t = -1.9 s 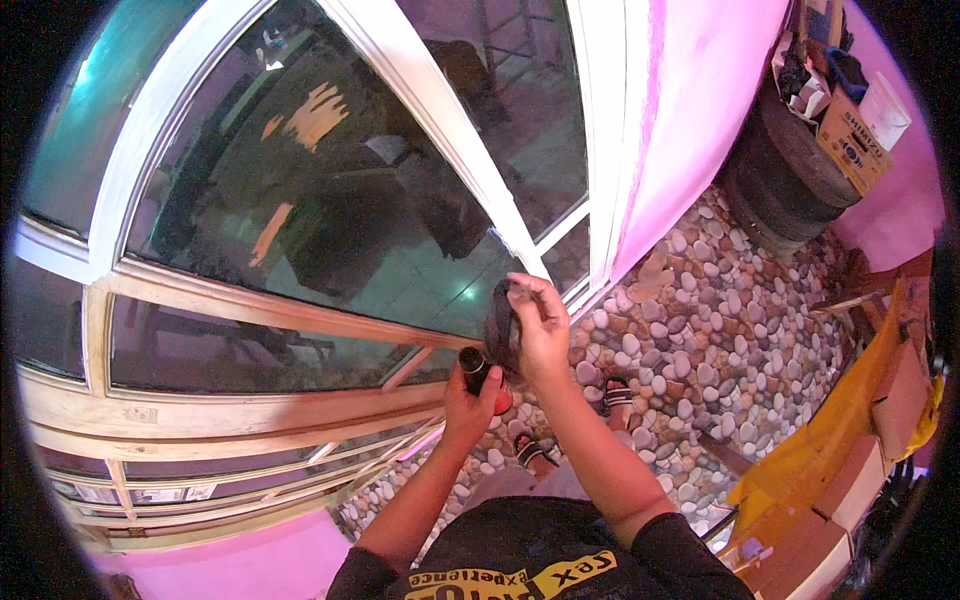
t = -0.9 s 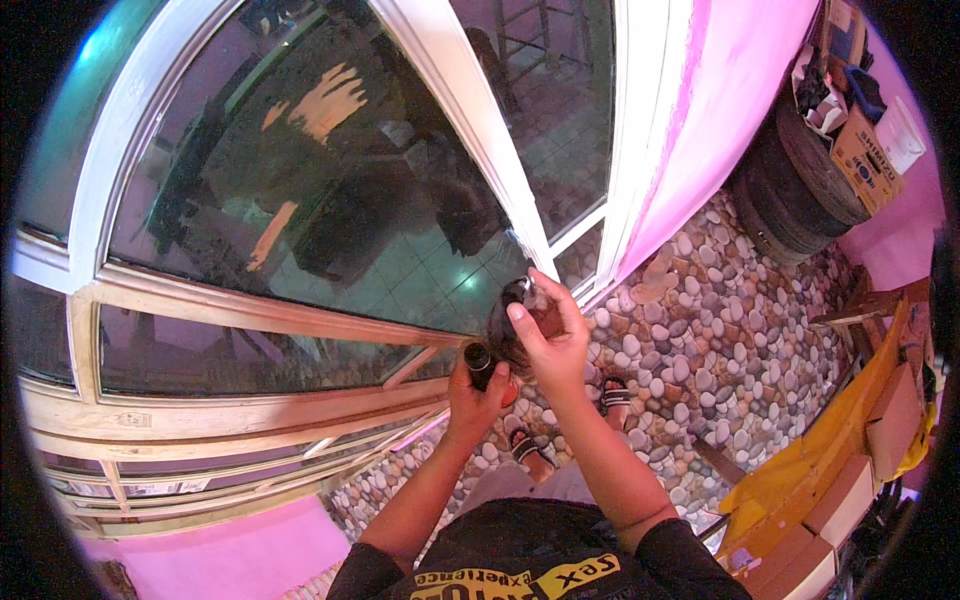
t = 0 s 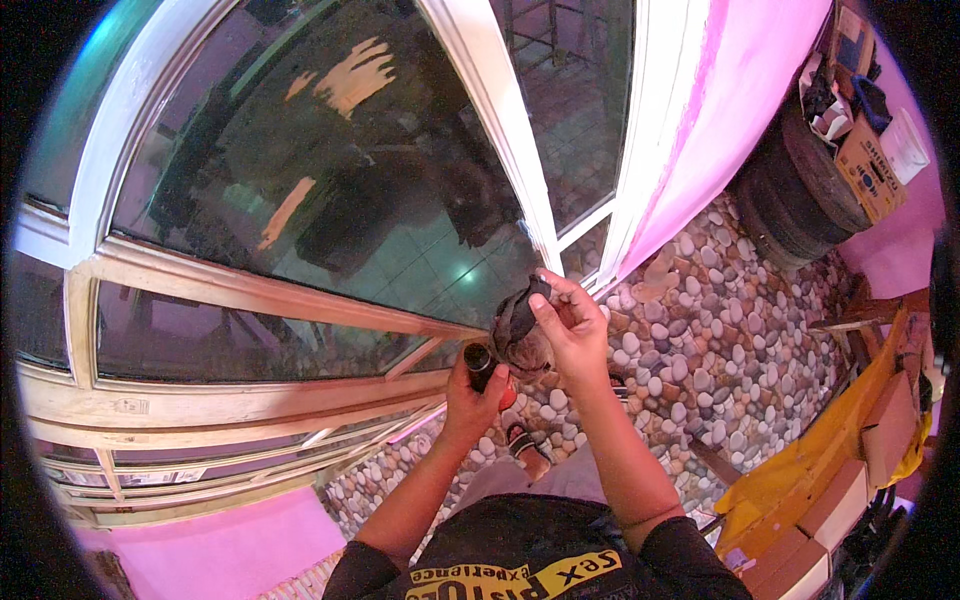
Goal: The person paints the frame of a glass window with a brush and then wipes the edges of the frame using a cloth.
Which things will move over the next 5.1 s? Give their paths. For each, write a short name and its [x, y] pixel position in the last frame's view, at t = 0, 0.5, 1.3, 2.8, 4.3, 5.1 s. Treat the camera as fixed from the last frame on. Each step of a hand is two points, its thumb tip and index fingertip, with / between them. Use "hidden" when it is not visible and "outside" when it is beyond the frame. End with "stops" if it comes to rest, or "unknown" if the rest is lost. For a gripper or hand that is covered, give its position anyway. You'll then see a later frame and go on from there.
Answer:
dark cloth: [519, 330] [503, 318] [504, 270] [513, 280] [544, 344] [526, 294]
dark bottle with red label: [487, 375] [492, 368] [466, 397] [459, 412] [459, 435] [443, 447]
left hand: [503, 367]/[490, 354] [507, 359]/[495, 344] [479, 390]/[470, 378] [473, 410]/[461, 390] [474, 434]/[461, 416] [456, 445]/[444, 429]
right hand: [536, 297]/[538, 279] [521, 300]/[516, 296] [523, 225]/[507, 242] [528, 241]/[517, 257] [553, 313]/[545, 325] [539, 262]/[530, 274]

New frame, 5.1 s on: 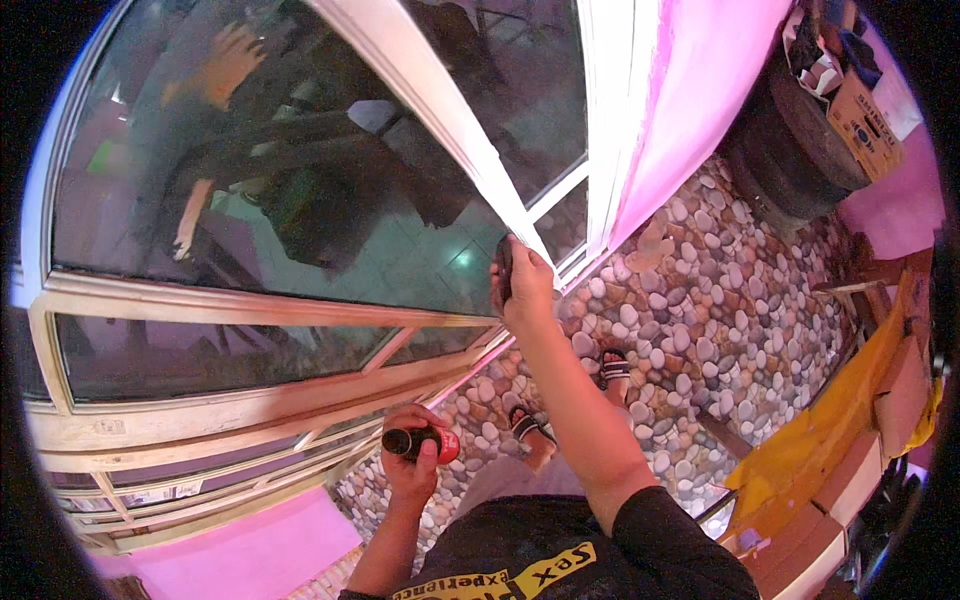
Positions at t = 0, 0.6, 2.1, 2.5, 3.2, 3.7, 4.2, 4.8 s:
dark cloth: [504, 273] [548, 369] [548, 334] [515, 287] [512, 271] [511, 277] [507, 268] [515, 274]
dark bottle with red label: [422, 444] [431, 448] [400, 492] [408, 490] [406, 471] [408, 465] stops
left hand: [434, 441]/[422, 425] [447, 448]/[433, 428] [419, 492]/[404, 477] [424, 486]/[410, 470] [421, 467]/[406, 451] [421, 462]/[409, 445] stops
right hand: [515, 237]/[507, 251] [551, 341]/[546, 352] [546, 299]/[544, 311] [518, 246]/[512, 263] [518, 231]/[509, 245] [520, 242]/[512, 254] [514, 231]/[506, 246] [524, 240]/[513, 253]

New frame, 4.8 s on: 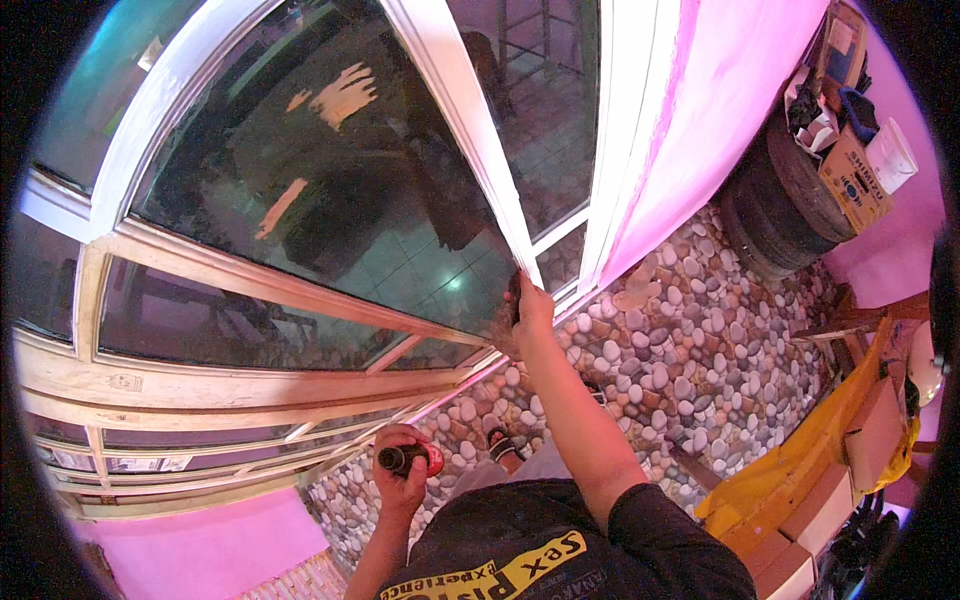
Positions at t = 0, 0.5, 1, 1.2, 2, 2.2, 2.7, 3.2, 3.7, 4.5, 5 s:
dark cloth: [513, 300] [506, 296] [507, 294] [506, 296] [503, 293] [504, 292] [519, 326] [537, 345] [533, 349] [510, 376] [510, 370]
dark bottle with red label: [410, 459] [413, 462] [413, 458] [413, 458] [415, 458] [416, 458] [419, 457] [425, 461] [428, 463] [485, 410] [485, 408]
left hand: [424, 457]/[411, 442] [426, 458]/[414, 444] [427, 456]/[414, 442] [429, 455]/[416, 442] [430, 454]/[417, 440] [431, 454]/[418, 441] [434, 454]/[422, 440] [439, 459]/[428, 445] [442, 461]/[432, 446] [504, 421]/[494, 404] [502, 411]/[492, 398]
right hand: [524, 270]/[513, 281] [516, 266]/[505, 282] [521, 262]/[509, 272] [520, 266]/[510, 272] [513, 263]/[504, 278] [515, 263]/[506, 277] [529, 301]/[523, 310] [550, 332]/[552, 336] [553, 335]/[550, 332] [524, 371]/[522, 368] [524, 368]/[533, 364]

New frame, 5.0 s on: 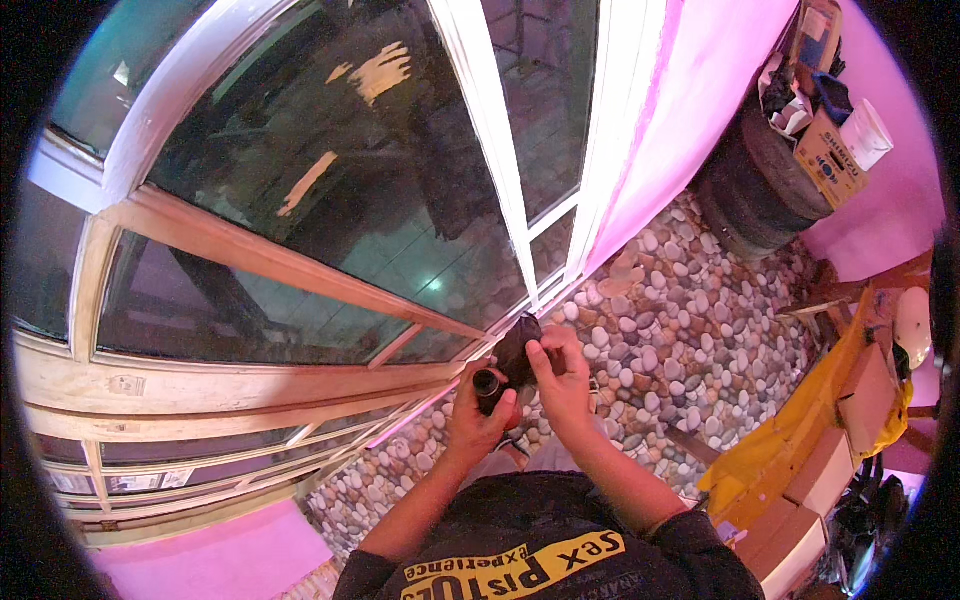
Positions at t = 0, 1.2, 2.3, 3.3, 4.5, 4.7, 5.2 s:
dark cloth: [516, 351] [512, 330] [511, 280] [515, 283] [536, 339] [553, 361] [502, 384]
dark bottle with red label: [494, 391] [494, 373] [457, 392] [445, 407] [431, 444] [422, 461] [397, 485]
left hand: [510, 393]/[499, 381] [507, 366]/[495, 353] [467, 384]/[459, 373] [457, 399]/[449, 388] [445, 440]/[434, 426] [435, 455]/[425, 441] [412, 480]/[403, 466]
right hand: [530, 347]/[538, 344] [526, 311]/[526, 308] [507, 271]/[513, 260] [511, 276]/[516, 265] [550, 329]/[559, 314] [562, 351]/[572, 344] [516, 380]/[525, 379]

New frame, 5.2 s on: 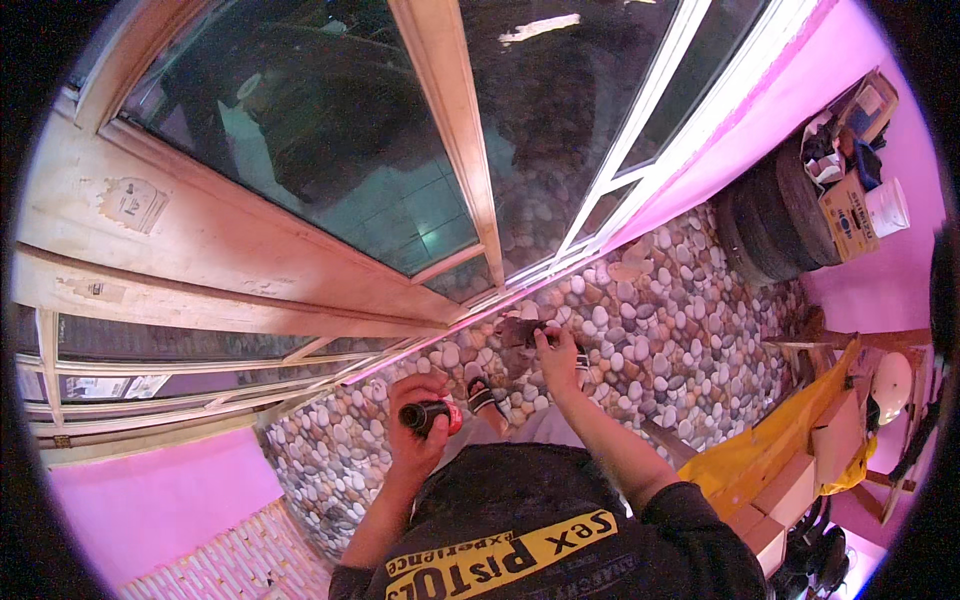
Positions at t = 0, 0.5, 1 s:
dark bottle with red label: [429, 417] [457, 410] [505, 395]
left hand: [450, 413]/[438, 396] [477, 408]/[462, 390] [528, 384]/[509, 369]
right hand: [539, 332]/[547, 334] [599, 322]/[610, 312] [636, 345]/[644, 343]

